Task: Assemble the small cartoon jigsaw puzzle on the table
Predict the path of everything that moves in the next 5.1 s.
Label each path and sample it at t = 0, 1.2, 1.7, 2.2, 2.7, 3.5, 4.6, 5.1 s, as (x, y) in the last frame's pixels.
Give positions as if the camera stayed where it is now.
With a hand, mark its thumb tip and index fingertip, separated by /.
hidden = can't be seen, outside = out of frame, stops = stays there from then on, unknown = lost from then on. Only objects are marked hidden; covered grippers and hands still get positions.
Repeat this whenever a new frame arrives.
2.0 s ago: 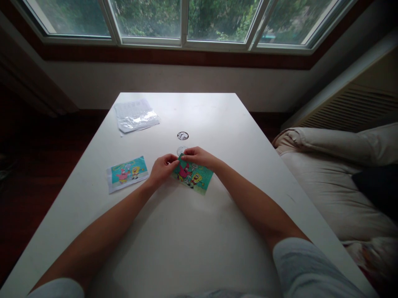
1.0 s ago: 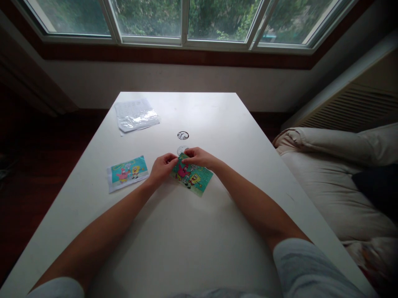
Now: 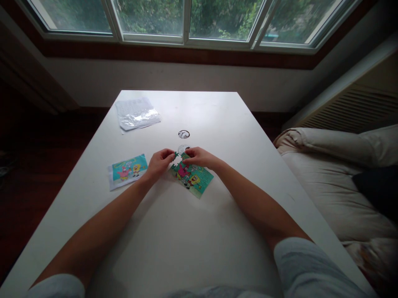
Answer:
cartoon reference picture card: (129, 171) (129, 171) (129, 171) (129, 171) (129, 171) (129, 171) (136, 167) (132, 166)
left hand: (176, 155)/(176, 156) (177, 205)/(184, 192) (171, 187)/(173, 178) (174, 188)/(175, 180) (173, 189)/(175, 183) (172, 188)/(174, 186) (171, 166)/(172, 164) (168, 166)/(170, 163)
right hand: (183, 164)/(186, 162) (182, 174)/(178, 171) (183, 182)/(181, 173) (182, 185)/(176, 172) (181, 185)/(177, 170) (180, 186)/(175, 175) (182, 185)/(177, 174) (184, 181)/(179, 174)

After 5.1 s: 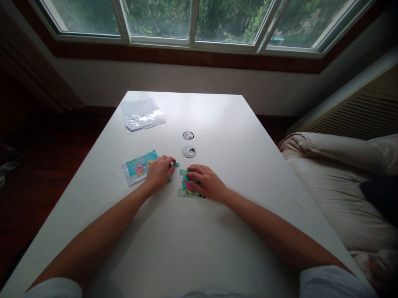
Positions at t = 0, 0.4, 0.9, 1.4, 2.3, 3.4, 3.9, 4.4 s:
teal jigsaw piece: (177, 165) (176, 165) (176, 162) (179, 161) (184, 161) (178, 186) stops
left hand: (173, 167)/(176, 164) (173, 166)/(172, 165) (172, 162)/(171, 162) (174, 163)/(175, 160) (171, 165)/(170, 165) (181, 217)/(188, 204) stops
right hand: (189, 183)/(185, 175) (181, 166)/(178, 161) (177, 164)/(176, 162) (181, 162)/(183, 159) (184, 163)/(182, 157) (179, 186)/(176, 188) (179, 186)/(178, 186) (186, 177)/(183, 178)

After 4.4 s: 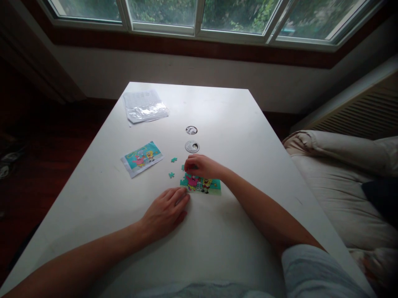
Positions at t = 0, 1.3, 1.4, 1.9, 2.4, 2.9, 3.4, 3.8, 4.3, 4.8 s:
teal jigsaw piece: (174, 160) (175, 162) (178, 164) (179, 170) (177, 174) stops
left hand: (184, 210)/(190, 198) (182, 202)/(183, 188) (181, 200)/(182, 188) (180, 198)/(182, 187) (179, 200)/(182, 187) (180, 200)/(181, 190) stops
right hand: (188, 172)/(186, 173) (180, 163)/(178, 162) (180, 163)/(178, 162) (180, 168)/(177, 169) (179, 172)/(175, 172) (178, 174)/(175, 174) (178, 174)/(175, 176) (178, 174)/(177, 176) (177, 175)/(176, 176) (177, 174)/(178, 168)

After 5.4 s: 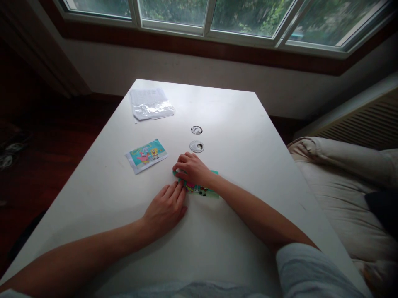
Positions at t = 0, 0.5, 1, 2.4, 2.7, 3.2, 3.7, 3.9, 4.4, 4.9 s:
small cartoon jigsaw puzzle: (200, 184) (201, 182) (198, 182) (198, 181) (195, 180) (198, 177) (195, 173) (195, 171) (195, 168) (198, 167)
teal jigsaw piece: (175, 173) (175, 172) (181, 166) (182, 168) hidden hidden hidden hidden hidden hidden
left hand: (184, 205)/(186, 190) (186, 207)/(189, 191) (183, 200)/(188, 185) (185, 200)/(190, 186) (183, 195)/(187, 180) (186, 195)/(186, 171) (186, 184)/(188, 165) (187, 179)/(189, 162) (187, 177)/(189, 160) (192, 179)/(194, 161)
right hand: (176, 175)/(174, 171) (176, 173)/(175, 172) (185, 165)/(179, 162) (182, 167)/(179, 164) (196, 149)/(194, 149) (198, 186)/(198, 165) (196, 201)/(191, 174) (197, 198)/(189, 175) (193, 188)/(190, 167) (198, 180)/(202, 159)

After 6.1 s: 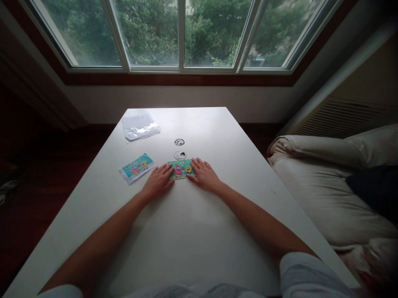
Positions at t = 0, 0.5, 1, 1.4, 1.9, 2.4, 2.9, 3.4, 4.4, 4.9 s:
left hand: (173, 180)/(175, 168) (172, 177)/(176, 167) (176, 178)/(176, 164) (176, 172)/(179, 164) (178, 176)/(178, 163) (176, 175)/(177, 163) (170, 169)/(174, 164) (169, 168)/(172, 162) (180, 178)/(181, 165) (177, 178)/(177, 163)
right hand: (188, 175)/(190, 161) (183, 177)/(180, 165) (178, 178)/(177, 164) (179, 176)/(178, 163) (183, 174)/(184, 161) (184, 172)/(185, 160) (187, 170)/(188, 160) (189, 168)/(190, 159) (182, 178)/(183, 163) (186, 179)/(185, 163)

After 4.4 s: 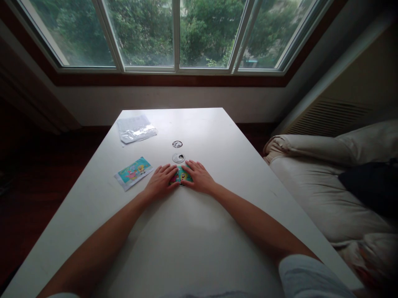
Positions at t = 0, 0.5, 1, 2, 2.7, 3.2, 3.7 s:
small cartoon jigsaw puzzle: (179, 174) (179, 175) (180, 175) (207, 156) (209, 153) stops
cartoon reference picture card: (134, 173) (134, 173) (134, 173) (129, 172) (126, 164) stops
left hand: (179, 183)/(180, 169) (176, 183)/(176, 167) (173, 183)/(174, 168) (160, 169)/(162, 163) (165, 174)/(167, 167) (173, 180)/(171, 164) (173, 180)/(171, 164)
right hand: (182, 182)/(182, 167) (185, 184)/(184, 166) (191, 174)/(189, 163) (213, 158)/(212, 153) (200, 164)/(199, 157) (183, 179)/(182, 165) (180, 176)/(180, 163)

